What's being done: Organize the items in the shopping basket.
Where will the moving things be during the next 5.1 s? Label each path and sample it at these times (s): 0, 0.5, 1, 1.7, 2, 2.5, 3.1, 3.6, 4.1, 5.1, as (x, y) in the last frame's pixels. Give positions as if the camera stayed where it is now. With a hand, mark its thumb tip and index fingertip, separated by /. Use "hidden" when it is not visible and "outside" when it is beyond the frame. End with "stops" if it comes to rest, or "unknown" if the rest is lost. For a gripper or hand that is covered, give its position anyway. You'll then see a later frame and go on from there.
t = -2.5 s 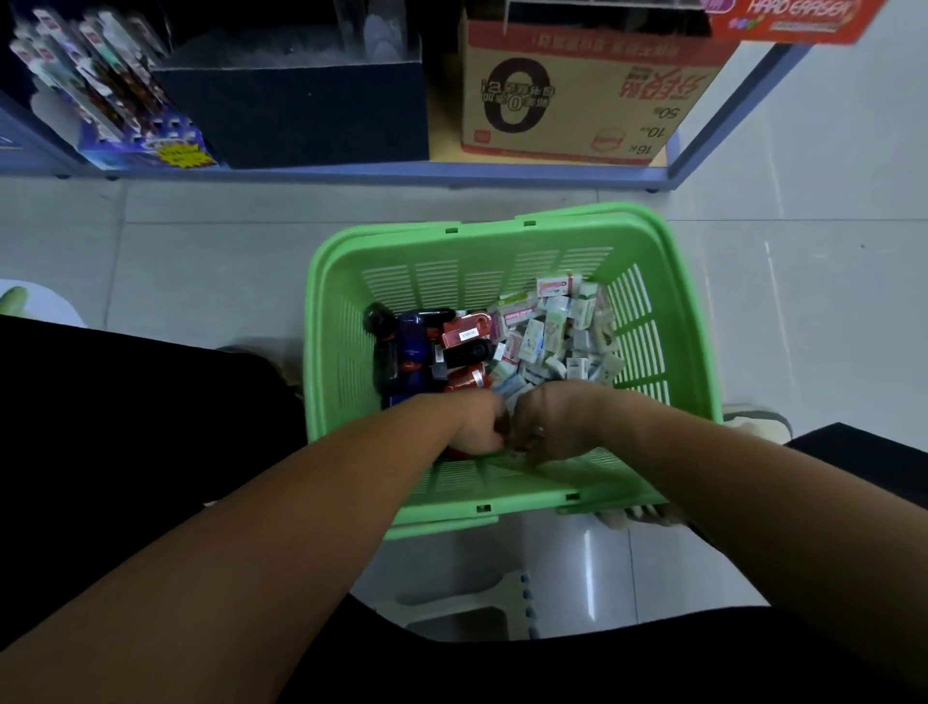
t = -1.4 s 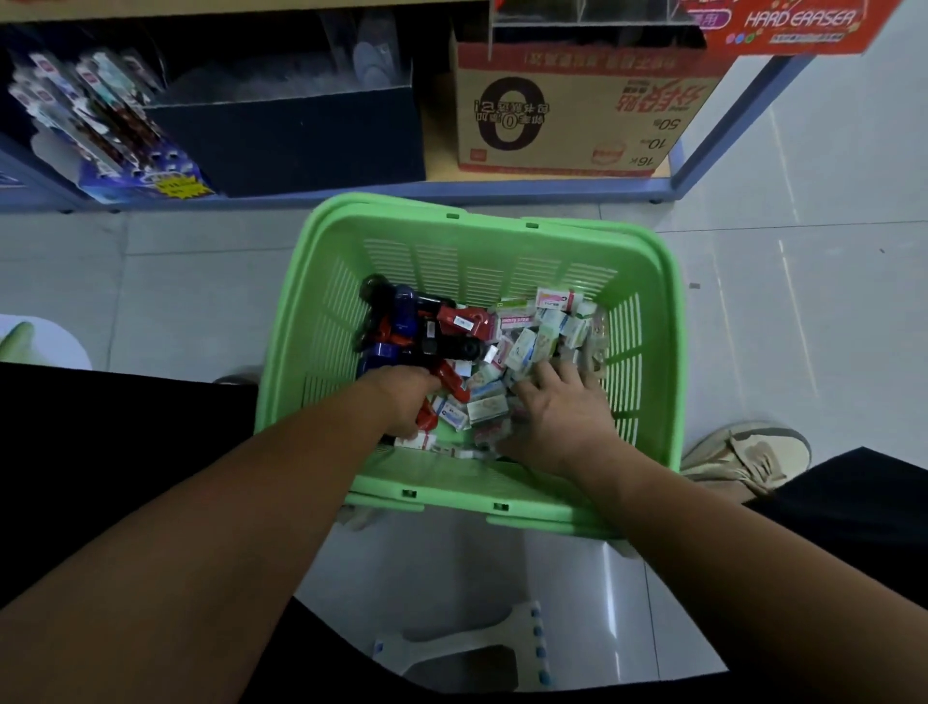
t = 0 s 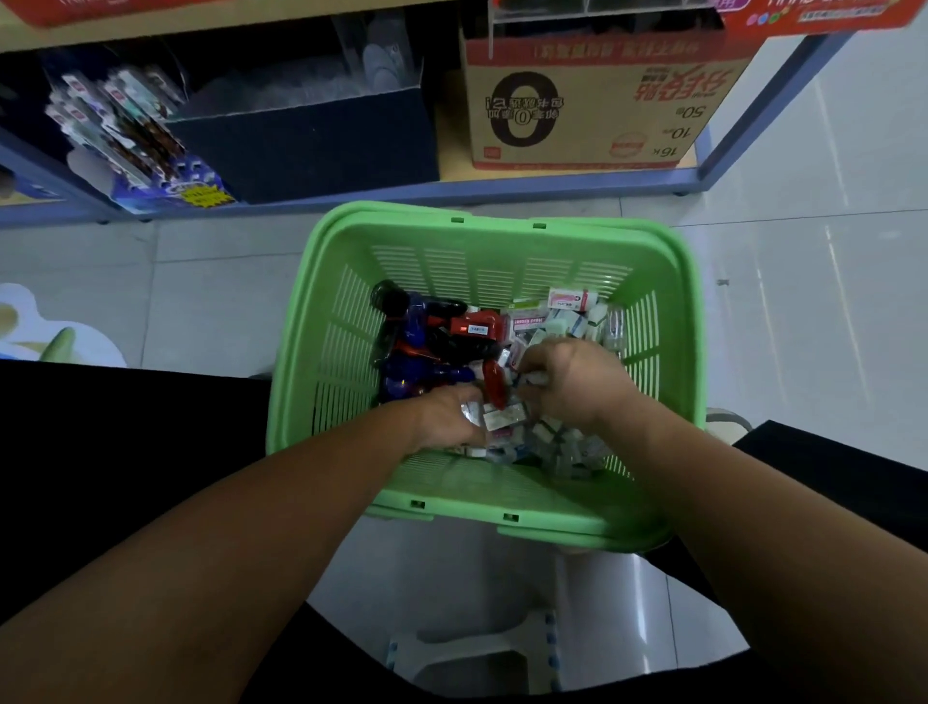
rounded red sharpener: (494, 383) (494, 383) (494, 383) (494, 383) (494, 383) (494, 383) (494, 383) (493, 390) (505, 402) (471, 380)
left hand: (490, 450)/(485, 399) (512, 469)/(502, 429) (481, 449)/(497, 427) (524, 448)/(522, 432) (531, 435)/(536, 428) (536, 465)/(559, 449) (429, 423)/(451, 407) (483, 440)/(484, 397) (522, 443)/(513, 403) (488, 407)/(477, 402)
right hand: (519, 392)/(520, 373) (519, 454)/(504, 384) (561, 409)/(539, 389) (557, 442)/(538, 394) (565, 429)/(544, 392) (550, 417)/(541, 384) (537, 457)/(532, 404) (530, 453)/(529, 408) (532, 451)/(525, 377) (528, 402)/(528, 380)

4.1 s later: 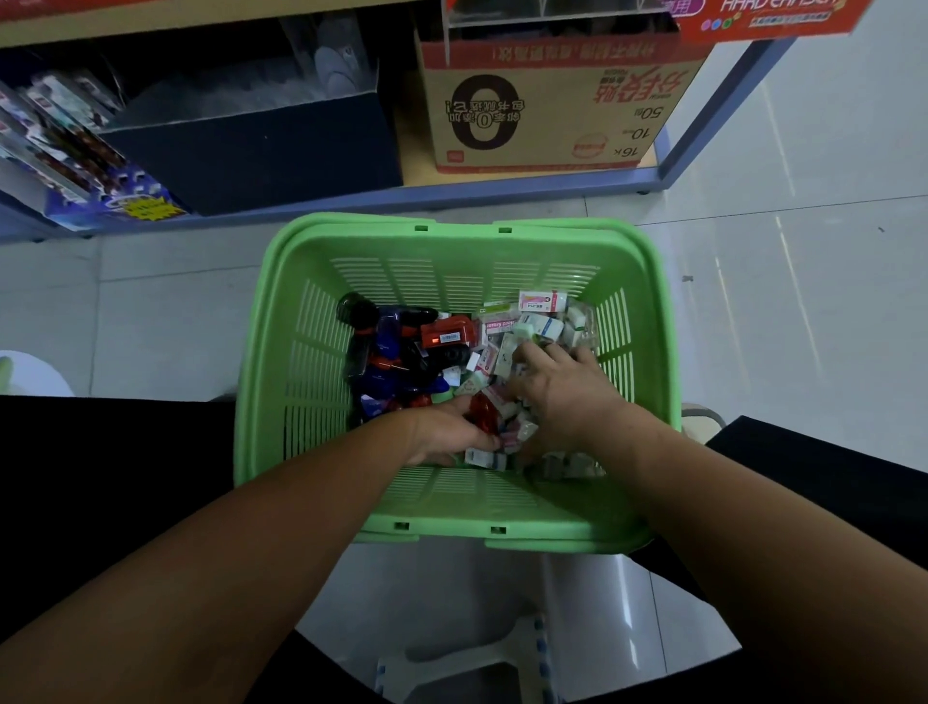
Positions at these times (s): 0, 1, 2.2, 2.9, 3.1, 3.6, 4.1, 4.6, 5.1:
pile of red, blue and black sharpeners: (402, 360) (402, 360) (402, 360) (403, 367) (405, 368) (399, 380) (402, 382) (400, 394) (394, 393)
rounded red sharpener: (483, 414) (447, 395) (405, 425) (415, 439) stops
left hand: (502, 451)/(491, 409) (466, 418)/(454, 413) (414, 433)/(432, 400) (447, 360)/(453, 322) (452, 371)/(466, 318) (378, 371)/(388, 344) (451, 404)/(463, 351) (398, 402)/(415, 373) (385, 361)/(410, 331)
right hand: (512, 460)/(501, 385) (506, 410)/(505, 387) (451, 458)/(433, 433) (455, 454)/(438, 453) (456, 445)/(440, 442) (440, 448)/(406, 424) (475, 391)/(483, 362) (443, 431)/(436, 406) (431, 416)/(425, 404)

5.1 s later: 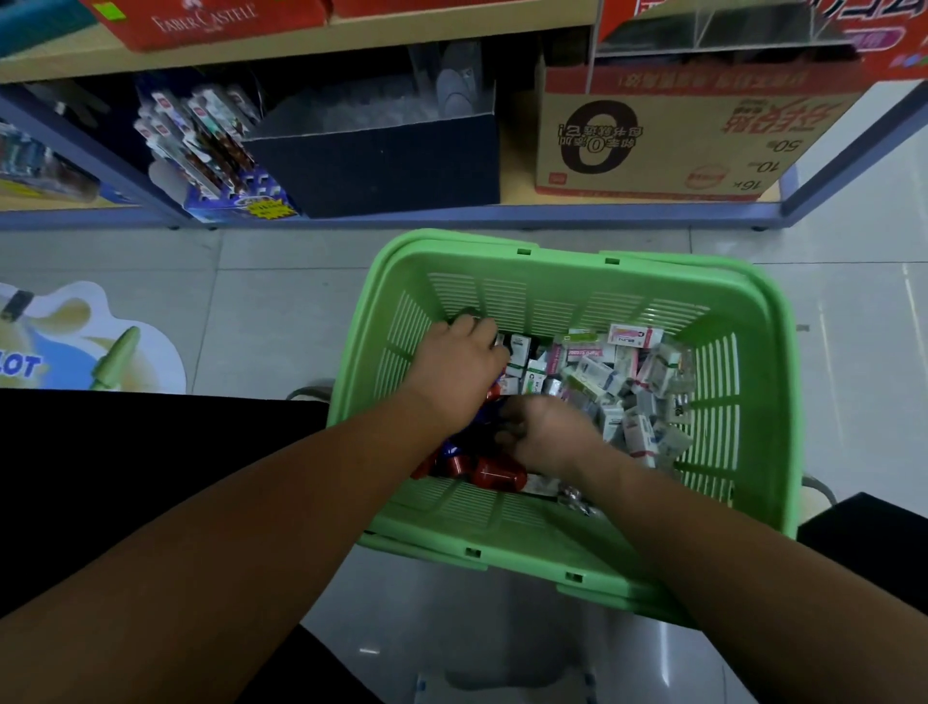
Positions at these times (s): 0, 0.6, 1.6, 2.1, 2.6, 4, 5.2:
pile of wrapped erasers: (621, 399) (607, 423) (610, 419) (602, 435) (617, 429) (604, 439) (623, 449)
left hand: (466, 378)/(494, 351) (519, 376)/(497, 372) (507, 341)/(510, 325) (458, 393)/(471, 370) (564, 409)/(547, 350) (580, 391)/(560, 355) (586, 423)/(598, 393)
right hand: (503, 439)/(497, 425) (552, 418)/(556, 379) (531, 436)/(531, 382) (545, 394)/(527, 361) (631, 377)/(634, 339) (595, 391)/(612, 343) (585, 375)/(573, 366)

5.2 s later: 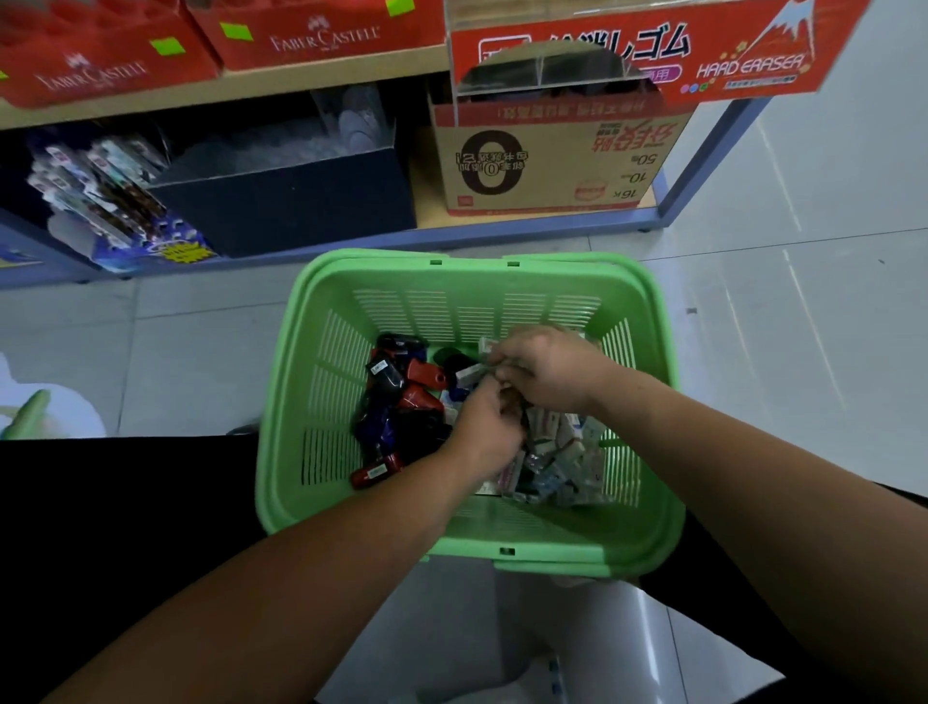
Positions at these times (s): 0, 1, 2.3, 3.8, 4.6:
pile of wrapped erasers: (548, 435) (531, 425) (534, 414) (533, 413) (535, 432)
left hand: (514, 417)/(522, 389) (478, 389)/(459, 364) (461, 419)/(459, 392) (477, 444)/(467, 430) (509, 355)/(500, 356)
right hand: (504, 372)/(494, 366) (500, 400)/(501, 375) (505, 426)/(470, 397) (480, 439)/(473, 411) (532, 339)/(538, 334)

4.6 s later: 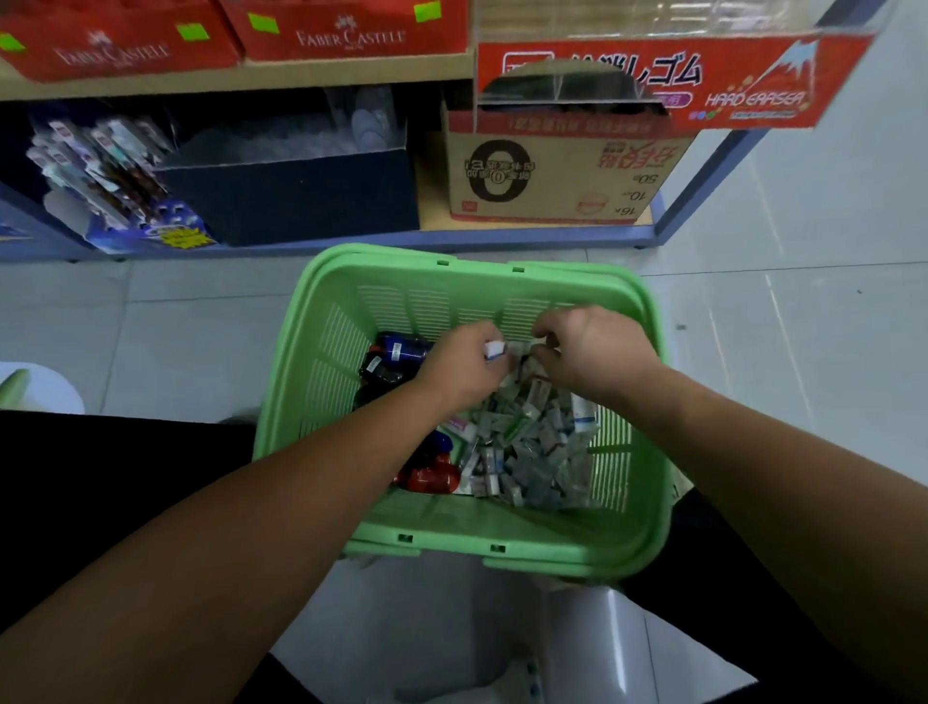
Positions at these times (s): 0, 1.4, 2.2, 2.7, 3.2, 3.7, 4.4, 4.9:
pile of wrapped erasers: (529, 435) (537, 397) (523, 420) stops
small white eraser: (494, 350) (445, 391) (412, 392) (444, 394) (450, 388) (463, 404) (474, 402) hidden
left hand: (508, 359)/(499, 360) (440, 397)/(440, 395) (403, 397)/(400, 391) (429, 411)/(439, 390) (425, 416)/(434, 402) (458, 422)/(456, 404) (455, 408)/(458, 401) (477, 419)/(471, 406)
right hand: (532, 345)/(538, 340) (479, 406)/(471, 394) (435, 414)/(442, 396) (486, 376)/(499, 361) (559, 366)/(573, 353) (583, 354)/(574, 350) (527, 409)/(548, 388) (505, 414)/(509, 409)

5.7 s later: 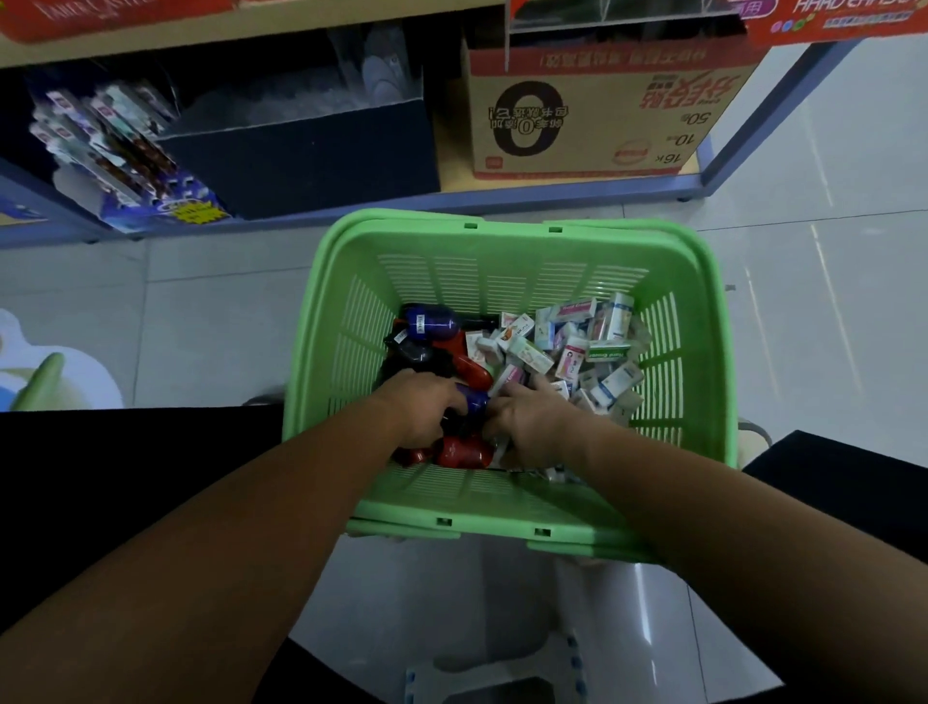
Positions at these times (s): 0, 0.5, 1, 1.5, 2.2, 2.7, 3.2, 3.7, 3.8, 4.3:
pile of wrapped erasers: (563, 375) (565, 388) (559, 393) (560, 400) (560, 379) (560, 383) (559, 399) stops
left hand: (439, 429)/(468, 406) (447, 425)/(467, 413) (503, 475)/(505, 409) (517, 478)/(504, 406) (486, 451)/(509, 430) (485, 429)/(507, 425) (536, 447)/(544, 430) (545, 467)/(553, 422) (552, 464)/(558, 432) (555, 466)/(571, 425)
right hand: (498, 460)/(478, 436) (515, 422)/(498, 415) (559, 443)/(558, 419) (542, 382)/(558, 364) (542, 486)/(511, 426) (568, 445)/(540, 435) (601, 436)/(563, 395) (595, 405)/(569, 379) (593, 408)/(571, 378) (592, 399)/(570, 372)

